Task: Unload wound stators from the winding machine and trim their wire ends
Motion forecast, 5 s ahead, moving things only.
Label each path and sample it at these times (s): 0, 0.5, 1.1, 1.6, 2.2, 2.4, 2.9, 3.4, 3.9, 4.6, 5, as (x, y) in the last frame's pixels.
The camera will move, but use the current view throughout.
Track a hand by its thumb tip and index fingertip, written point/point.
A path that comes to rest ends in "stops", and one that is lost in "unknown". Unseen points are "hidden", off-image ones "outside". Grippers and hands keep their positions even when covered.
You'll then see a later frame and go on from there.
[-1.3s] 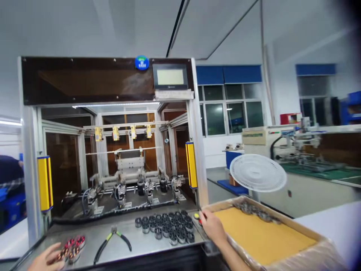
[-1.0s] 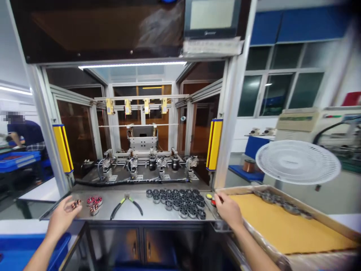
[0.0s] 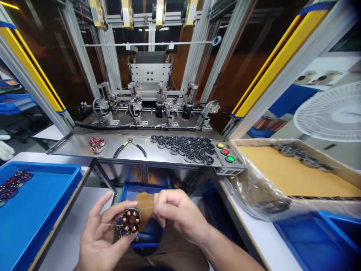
copper-wound stator: (131, 221) (135, 209) (135, 213) (124, 211) (135, 218) (134, 216) (136, 220) (136, 222) (140, 216) (135, 222) (131, 222)
left hand: (132, 227)/(111, 195) (137, 217)/(122, 186) (132, 225)/(118, 190) (130, 223)/(116, 184) (132, 229)/(121, 195) (132, 228)/(133, 203) (141, 228)/(136, 209) (139, 231)/(137, 214) (135, 221)/(131, 209) (140, 231)/(138, 213) (139, 234)/(138, 214)
right hand: (158, 206)/(165, 219) (141, 240)/(142, 239) (146, 214)/(149, 222) (143, 239)/(151, 244) (140, 218)/(150, 221) (144, 214)/(152, 222) (144, 226)/(149, 221) (144, 226)/(147, 220) (144, 218)/(148, 215) (149, 222)/(151, 234) (149, 231)/(147, 224)

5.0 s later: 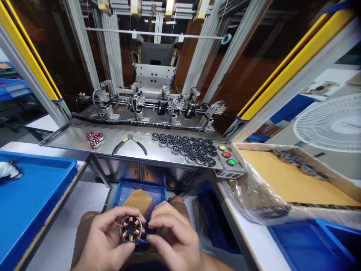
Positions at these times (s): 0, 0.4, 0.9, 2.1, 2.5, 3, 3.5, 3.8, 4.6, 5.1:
copper-wound stator: (131, 229) (131, 231) (132, 232) (143, 232) (144, 222) (144, 215) (142, 226) (146, 224) (143, 222) (143, 225)
left hand: (140, 241)/(138, 217) (139, 242)/(136, 216) (142, 244)/(137, 215) (149, 244)/(139, 219) (144, 252)/(143, 204) (133, 224)/(146, 209) (112, 233)/(125, 211) (139, 233)/(146, 218) (144, 236)/(140, 211) (141, 236)/(142, 214)
right hand: (150, 237)/(148, 230) (151, 243)/(147, 242) (151, 256)/(147, 247) (162, 240)/(156, 235) (161, 227)/(154, 230) (159, 219)/(155, 226) (157, 229)/(153, 233) (160, 234)/(156, 235) (150, 211)/(150, 227) (151, 211)/(151, 226)

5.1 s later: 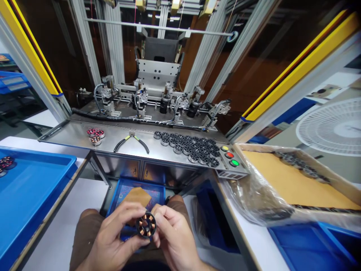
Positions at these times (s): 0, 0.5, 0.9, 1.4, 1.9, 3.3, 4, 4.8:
copper-wound stator: (146, 225) (146, 230) (151, 230) (152, 226) (154, 241) (150, 207) (147, 206) (152, 216)
left hand: (144, 236)/(146, 214) (143, 240)/(145, 222) (139, 259)/(137, 215) (151, 236)/(152, 225) (148, 216)/(167, 252) (144, 213)/(151, 198) (144, 220)/(140, 207) (145, 239)/(136, 192)
right hand: (155, 211)/(154, 226) (159, 216)/(158, 232) (164, 227)/(160, 235) (168, 237)/(162, 238) (167, 235)/(163, 242) (163, 201)/(161, 212) (159, 206)/(161, 226) (152, 243)/(144, 214)

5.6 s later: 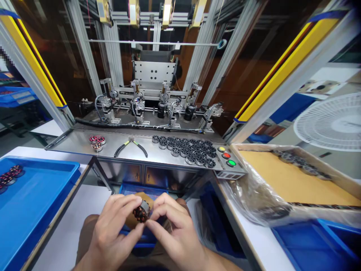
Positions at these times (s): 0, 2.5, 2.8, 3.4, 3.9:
copper-wound stator: (141, 212) hidden hidden (116, 215) (114, 219)
green and black wire cutters: (131, 143) (130, 142) (138, 144) (139, 247) (133, 244)
right hand: (148, 221)/(151, 228) (129, 153)/(133, 143) (137, 152)/(137, 151) outside/(133, 230) outside/(128, 230)

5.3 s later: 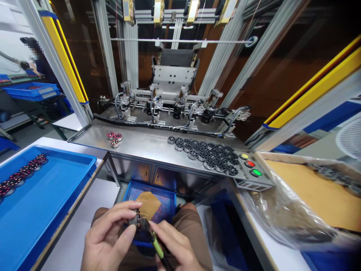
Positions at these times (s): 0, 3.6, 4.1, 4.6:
copper-wound stator: (135, 221) (108, 218) (38, 235) (50, 169)
green and black wire cutters: (153, 236) hidden (144, 147) (141, 145)
left hand: (131, 224)/(134, 218) (103, 221)/(112, 195) (51, 236)/(47, 215) (57, 168)/(55, 164)

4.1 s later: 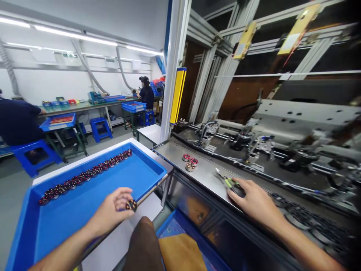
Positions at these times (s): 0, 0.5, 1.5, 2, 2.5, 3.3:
copper-wound stator: (131, 205) (135, 158) (139, 152) stops
green and black wire cutters: (227, 182) (224, 179) (228, 175) (229, 175) (270, 190) (270, 190)
red-wound stator: (186, 157) (186, 157) (186, 157) (173, 140) outside outside
left hand: (134, 212)/(134, 193) (137, 159)/(136, 156) (188, 154)/(185, 144) (179, 140)/(176, 137) outside/(234, 255) outside/(243, 250)
right hand: (230, 188)/(230, 179) (226, 184)/(225, 177) (224, 181)/(226, 175) (223, 178)/(227, 172) outside outside

